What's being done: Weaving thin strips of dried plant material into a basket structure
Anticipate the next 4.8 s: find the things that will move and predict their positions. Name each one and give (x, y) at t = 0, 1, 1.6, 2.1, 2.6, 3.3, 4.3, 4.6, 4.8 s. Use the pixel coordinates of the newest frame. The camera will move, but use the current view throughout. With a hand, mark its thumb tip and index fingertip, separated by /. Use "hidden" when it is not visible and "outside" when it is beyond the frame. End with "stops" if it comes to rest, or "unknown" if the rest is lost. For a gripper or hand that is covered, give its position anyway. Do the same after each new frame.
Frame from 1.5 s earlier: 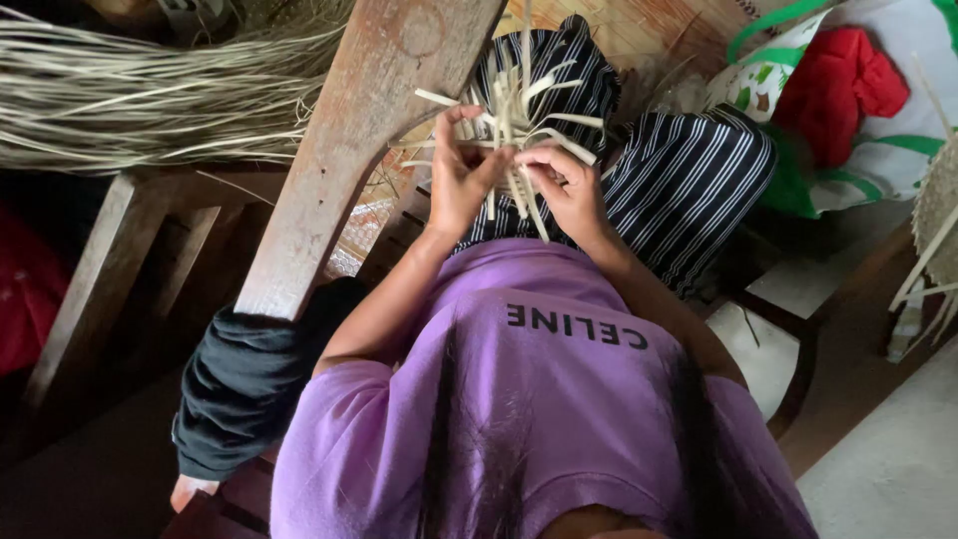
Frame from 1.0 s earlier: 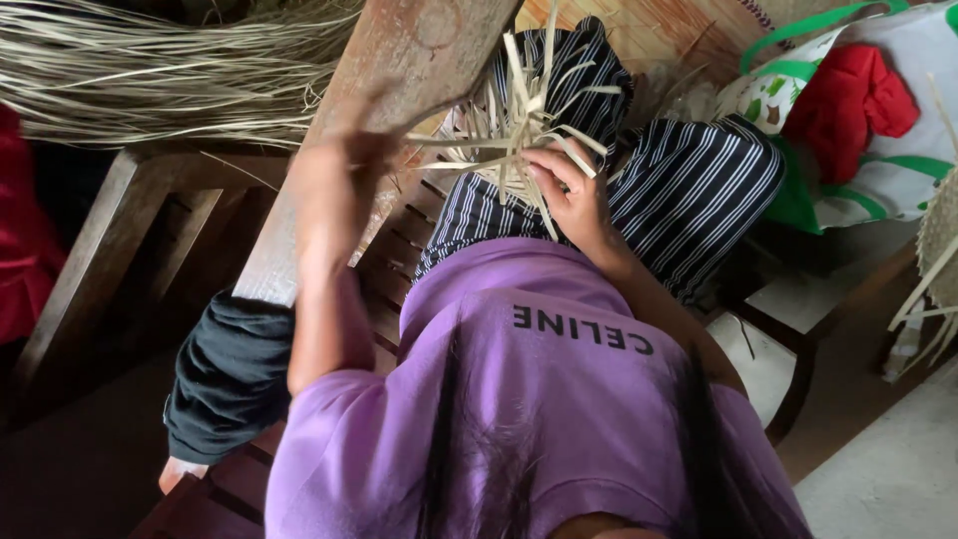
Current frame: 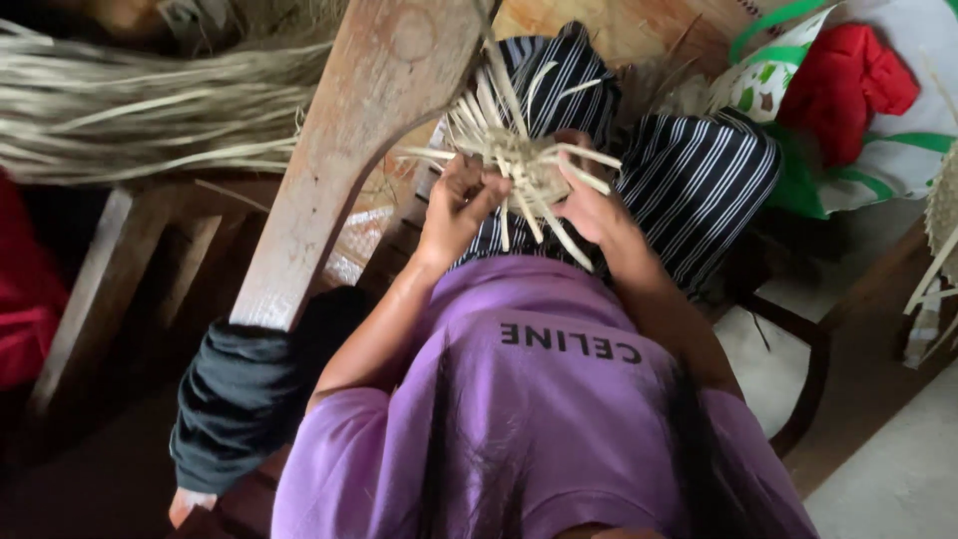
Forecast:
partly woven straw basket: (516, 159) (559, 108) (555, 112) (553, 108) (546, 108) (545, 133) (533, 149) (536, 159) (536, 160)
left hand: (506, 181)/(502, 189) (522, 116)/(527, 112) (541, 139)/(539, 142) (536, 142)/(547, 140) (535, 145)/(539, 141) (551, 120)/(553, 130) (538, 129)/(544, 136) (539, 161)/(538, 161) (528, 161)/(536, 161)
right hand: (555, 142)/(550, 134) (564, 149)/(608, 86) (544, 162)/(543, 157) (549, 159)/(547, 149) (538, 144)/(531, 141) (556, 114)/(552, 104) (561, 125)/(552, 129) (548, 148)/(548, 153) (546, 150)/(544, 150)

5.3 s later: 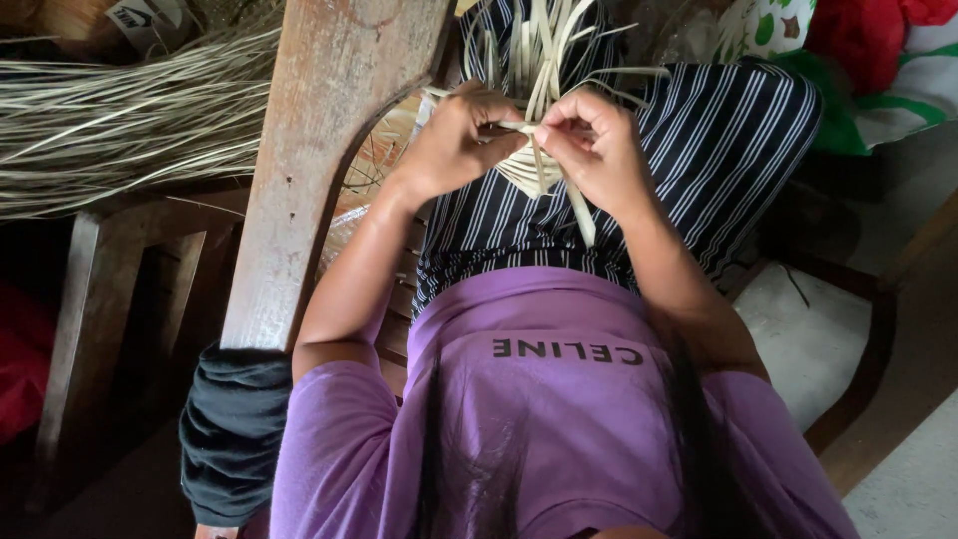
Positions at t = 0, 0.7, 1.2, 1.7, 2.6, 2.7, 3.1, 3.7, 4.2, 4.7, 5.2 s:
partly woven straw basket: (531, 138) (528, 141) (527, 146) (517, 150) (516, 160) (516, 158) (517, 160) (514, 159) (525, 160) stops
left hand: (526, 145)/(520, 148) (525, 149)/(524, 139) (522, 144)/(518, 155) (495, 144)/(502, 142) (513, 179)/(517, 175) (509, 181)/(516, 177) (515, 177)/(516, 180) (513, 182)/(518, 190) (532, 191)/(524, 185) (535, 170)/(525, 192) (538, 188)/(526, 191)
right hand: (539, 132)/(547, 134) (531, 129)/(536, 137) (524, 136)/(536, 140) (529, 141)/(529, 143) (526, 177)/(521, 178) (525, 183)/(521, 180) (530, 182)/(519, 177) (525, 180)/(515, 155) (519, 175)/(530, 168) (533, 200)/(525, 195) (544, 174)/(537, 168)

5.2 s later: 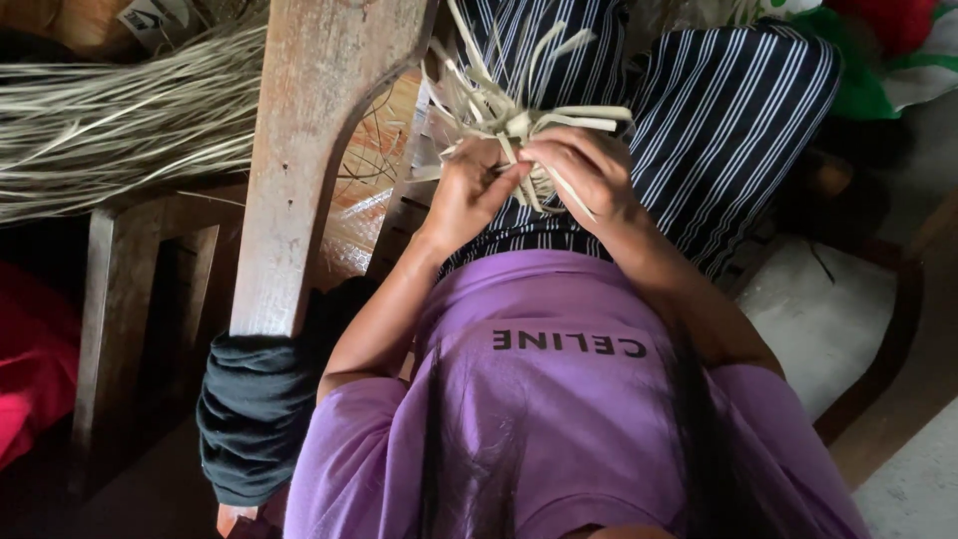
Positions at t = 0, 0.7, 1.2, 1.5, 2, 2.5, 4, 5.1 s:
partly woven straw basket: (516, 142) (520, 138) (520, 132) (525, 124) (520, 132) (505, 134) (547, 148) (553, 105)
left hand: (529, 167)/(517, 171) (527, 158)/(516, 179) (531, 150)/(519, 148) (514, 155)/(527, 156) (477, 104)/(487, 92) (480, 158)/(471, 152) (507, 172)/(517, 175) (526, 136)/(515, 145)
right hand: (534, 153)/(526, 147) (523, 133)/(536, 135) (541, 160)/(529, 153) (541, 139)/(529, 132) (529, 150)/(519, 141) (521, 159)/(514, 151) (557, 186)/(569, 109) (589, 121)/(565, 128)

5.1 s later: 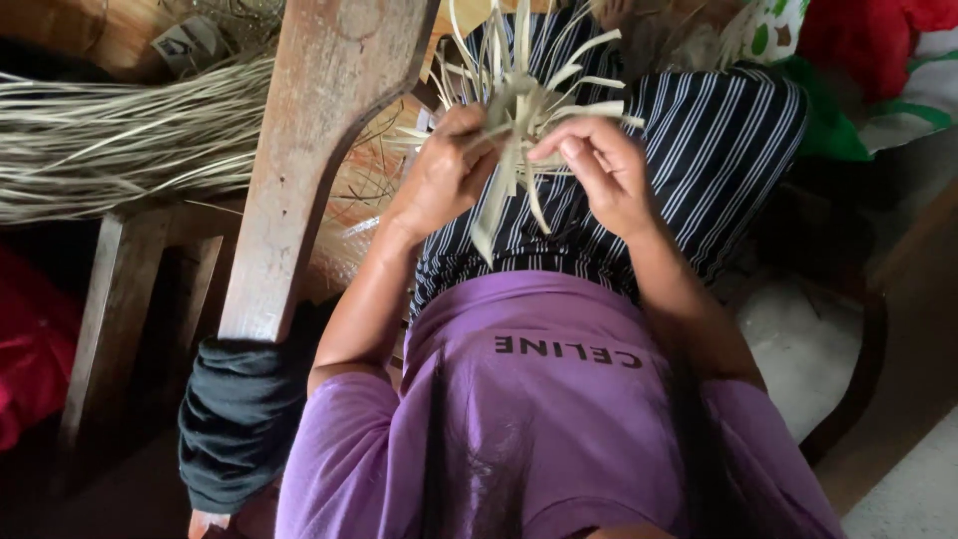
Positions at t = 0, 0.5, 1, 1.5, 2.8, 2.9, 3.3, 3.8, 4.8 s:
left hand: (501, 156)/(490, 163) (489, 140)/(495, 136) (505, 157)/(500, 157) (503, 165)/(498, 166) (496, 150)/(492, 154) (499, 152)/(496, 153) (493, 159)/(499, 156) (489, 147)/(492, 146) (500, 158)/(507, 146)
right hand: (554, 143)/(534, 149) (519, 166)/(526, 163) (513, 173)/(515, 168) (523, 146)/(516, 144) (518, 148)/(508, 146) (513, 144)/(508, 138) (509, 165)/(504, 163) (505, 176)/(497, 176) (514, 135)/(513, 131)

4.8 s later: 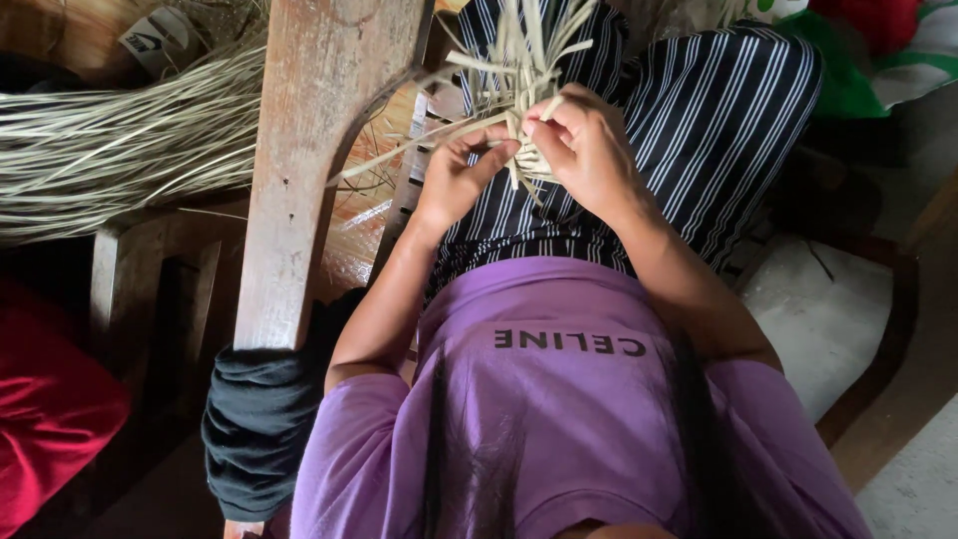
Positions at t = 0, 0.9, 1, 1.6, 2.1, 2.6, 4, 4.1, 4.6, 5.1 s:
partly woven straw basket: (530, 127) (524, 163) (526, 158) (517, 165) (518, 175) (524, 179) (525, 101) (527, 90) (533, 96) (532, 118)
left hand: (514, 150)/(520, 137) (526, 177)/(528, 162) (519, 157)/(530, 151) (510, 149)/(486, 173) (518, 165)/(528, 163) (520, 171)/(524, 177) (525, 117)/(516, 62) (528, 112)/(534, 139) (528, 128)/(508, 101) (548, 181)/(554, 178)
right hand: (529, 126)/(528, 121) (522, 131)/(523, 142) (528, 122)/(530, 124) (516, 164)/(528, 160) (521, 140)/(518, 139) (538, 148)/(533, 154) (534, 153)/(579, 98) (533, 128)/(590, 60) (530, 151)/(571, 80) (572, 171)/(586, 160)

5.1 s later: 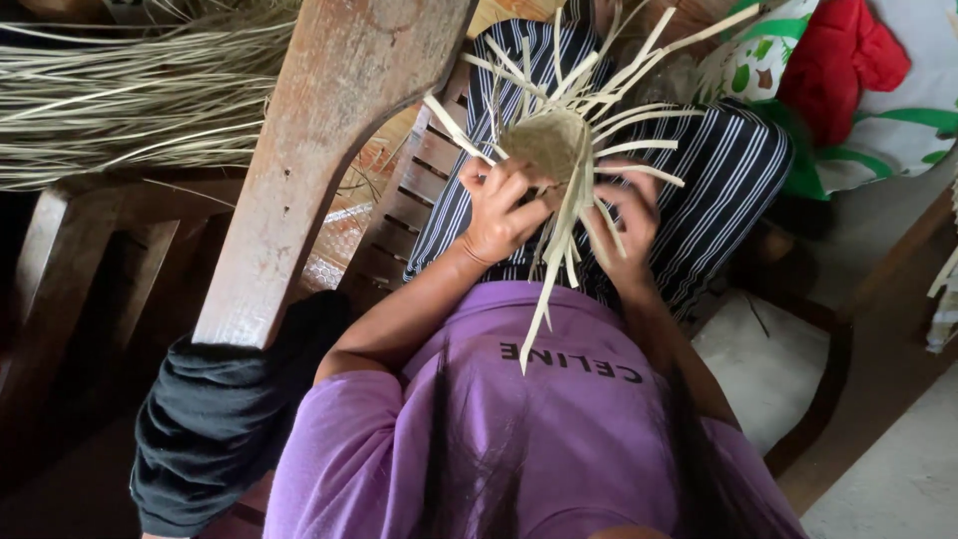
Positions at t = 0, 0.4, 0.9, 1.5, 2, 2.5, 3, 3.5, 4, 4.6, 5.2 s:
partly woven straw basket: (548, 147) (535, 143) (535, 139) (533, 134) (530, 139) (535, 150) (584, 193) (680, 222) (824, 269) (768, 288) (698, 439)
left hand: (556, 208)/(560, 206) (544, 195)/(556, 188) (543, 173)/(523, 165) (417, 171)/(428, 100) (528, 263)/(545, 271) (531, 181)/(511, 163) (574, 241)/(567, 242) (607, 262)/(600, 262) (694, 319)/(685, 309) (746, 350)/(682, 350) (592, 429)/(591, 408)
right hand: (577, 202)/(591, 193) (564, 174)/(563, 163) (542, 186)/(547, 157) (547, 170)/(548, 154) (562, 172)/(558, 146) (555, 182)/(558, 165) (622, 137)/(590, 127) (751, 280)/(765, 183) (916, 318)/(942, 224) (851, 245)/(791, 175) (776, 526)/(768, 485)

